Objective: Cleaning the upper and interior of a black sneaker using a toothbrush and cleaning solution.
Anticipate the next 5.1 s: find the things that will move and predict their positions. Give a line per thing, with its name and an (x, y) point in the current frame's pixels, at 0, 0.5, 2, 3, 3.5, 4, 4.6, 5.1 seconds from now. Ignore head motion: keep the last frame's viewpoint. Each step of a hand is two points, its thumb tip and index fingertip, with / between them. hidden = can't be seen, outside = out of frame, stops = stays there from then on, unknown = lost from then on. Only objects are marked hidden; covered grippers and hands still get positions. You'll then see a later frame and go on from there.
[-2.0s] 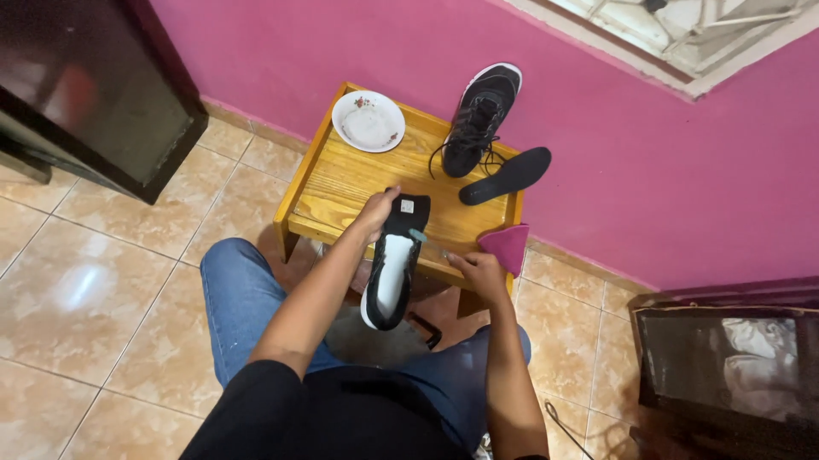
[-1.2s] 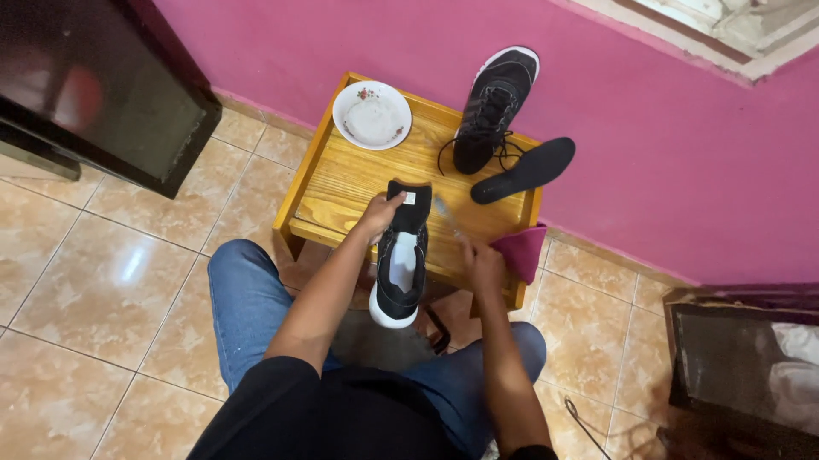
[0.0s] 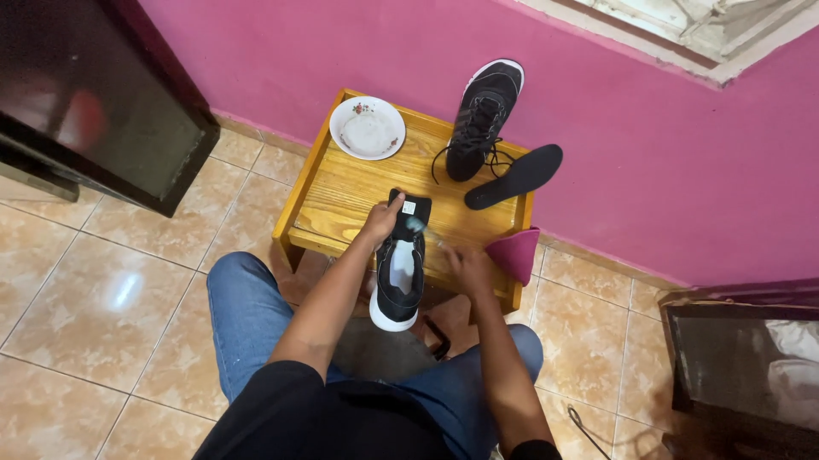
teal toothbrush: (433, 238) (428, 237) (424, 223) (413, 220) (413, 224) (413, 219) (421, 229) (427, 213)
left hand: (409, 194)/(408, 216) (408, 192)/(410, 211) (406, 189)/(408, 206) (400, 180)/(402, 198) (401, 190)/(407, 198) (398, 184)/(408, 199) (409, 185)/(410, 201) (400, 187)/(400, 203)
right hand: (440, 248)/(445, 257) (437, 251)/(440, 257) (431, 241)/(433, 251) (419, 234)/(420, 243) (419, 238)/(421, 247) (420, 233)/(418, 243) (431, 242)/(434, 260) (434, 225)/(435, 241)

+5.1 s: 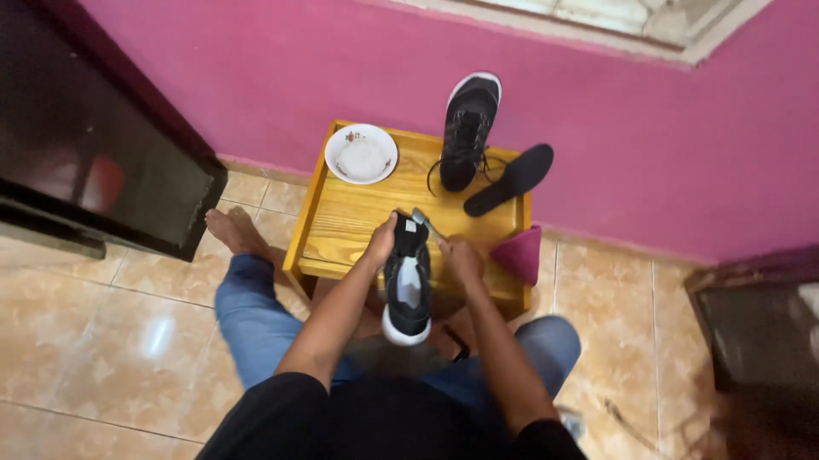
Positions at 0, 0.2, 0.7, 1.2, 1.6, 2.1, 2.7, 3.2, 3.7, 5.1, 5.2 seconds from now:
teal toothbrush: (433, 230) (421, 249) (421, 245) (416, 239) (414, 236) (411, 234) (414, 240) stops
left hand: (402, 210)/(405, 224) (398, 210)/(406, 225) (399, 218)/(407, 218) (390, 203)/(398, 215) (386, 200)/(398, 214) (386, 195)/(397, 213) (395, 193)/(400, 208) (396, 201)/(402, 205) (387, 195)/(395, 209) (396, 209)/(403, 214) (397, 210)/(404, 214)
right hand: (441, 241)/(444, 256) (429, 257)/(430, 265) (426, 257)/(435, 269) (419, 252)/(426, 264) (423, 246)/(431, 262) (418, 245)/(424, 260) (422, 253)/(427, 267) (420, 247)/(427, 262) (422, 244)/(426, 256) (424, 246)/(434, 268) (426, 249)/(439, 270)

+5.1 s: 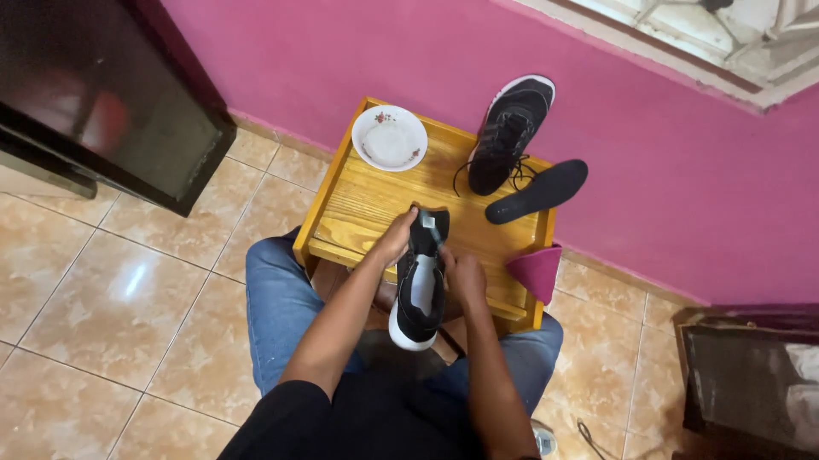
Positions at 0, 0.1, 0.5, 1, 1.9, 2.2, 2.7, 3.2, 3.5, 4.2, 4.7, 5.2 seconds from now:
teal toothbrush: (436, 238) (435, 238) (440, 233) (439, 239) (447, 252) (443, 241) (448, 233) (441, 233) (444, 232) (450, 237) (450, 248) (450, 258)
right hand: (440, 249)/(444, 272) (442, 252)/(449, 275) (445, 247)/(449, 265) (445, 249)/(454, 274) (456, 257)/(467, 274) (450, 256)/(458, 272) (453, 246)/(455, 261) (446, 248)/(448, 267) (447, 246)/(449, 264) (457, 251)/(457, 270) (458, 260)/(460, 277) (460, 269)/(466, 284)

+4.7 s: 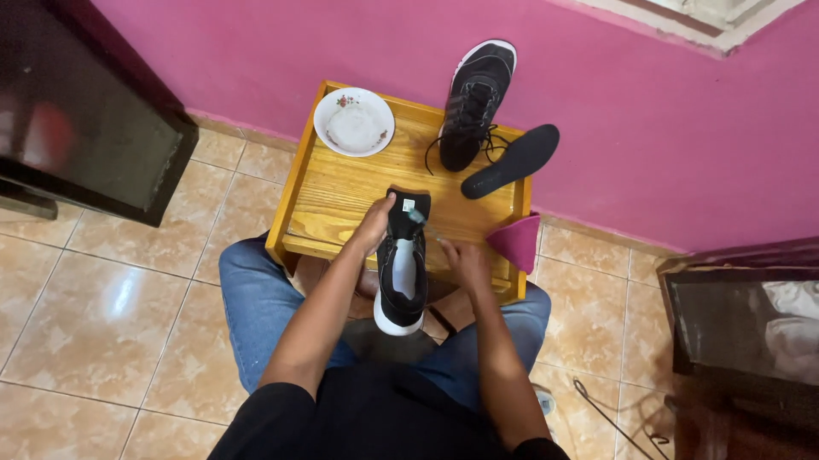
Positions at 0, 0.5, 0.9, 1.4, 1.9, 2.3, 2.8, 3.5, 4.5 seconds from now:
teal toothbrush: (431, 230) (432, 240) (418, 245) (423, 238) (436, 212) (432, 218) (414, 222) (409, 222) (407, 225)
right hand: (441, 241)/(445, 257) (443, 250)/(451, 264) (435, 253)/(445, 264) (437, 249)/(443, 262) (450, 230)/(452, 240) (441, 232)/(442, 247) (425, 241)/(422, 229) (421, 242)/(415, 227) (423, 246)/(415, 229)

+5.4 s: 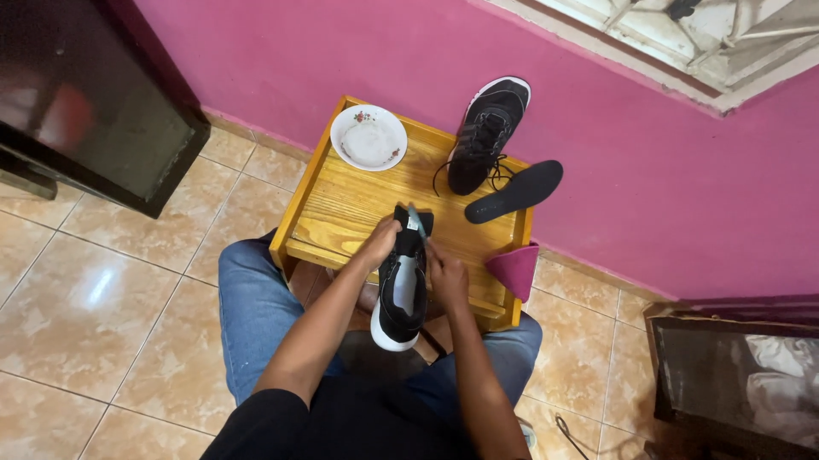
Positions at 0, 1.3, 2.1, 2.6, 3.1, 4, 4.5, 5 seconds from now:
teal toothbrush: (421, 230) (411, 233) (432, 234) (442, 240) (437, 241) (448, 239) (459, 241) (443, 252)
left hand: (402, 228)/(409, 227) (407, 234)/(413, 228) (410, 239)/(423, 227) (411, 235)/(428, 219) (408, 239)/(422, 223) (411, 237)/(424, 221) (408, 237)/(427, 226) (416, 223)/(407, 216)
right hand: (432, 257)/(427, 239) (422, 255)/(418, 237) (443, 258)/(438, 241) (450, 264)/(445, 251) (447, 266)/(442, 247) (453, 266)/(450, 249) (464, 265)/(462, 249) (450, 270)/(447, 265)

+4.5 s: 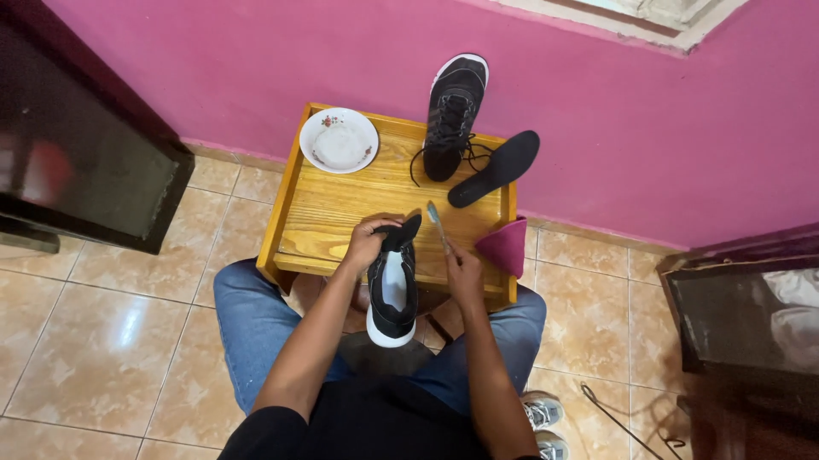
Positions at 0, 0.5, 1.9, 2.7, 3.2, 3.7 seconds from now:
black sneaker with white sole: (393, 280) (392, 273) (392, 276) (389, 271) (385, 284) (382, 265)
teal toothbrush: (440, 229) (428, 242) (407, 236) (419, 245) (388, 253) (434, 235)
left hand: (390, 233)/(406, 219) (396, 218)/(387, 212) (384, 205)/(389, 218) (381, 203)/(383, 204) (409, 292)/(355, 266) (373, 301)/(360, 279)
right hand: (449, 252)/(445, 236) (438, 258)/(434, 254) (419, 255)/(415, 245) (439, 260)/(431, 250) (405, 275)/(399, 262) (442, 261)/(441, 255)

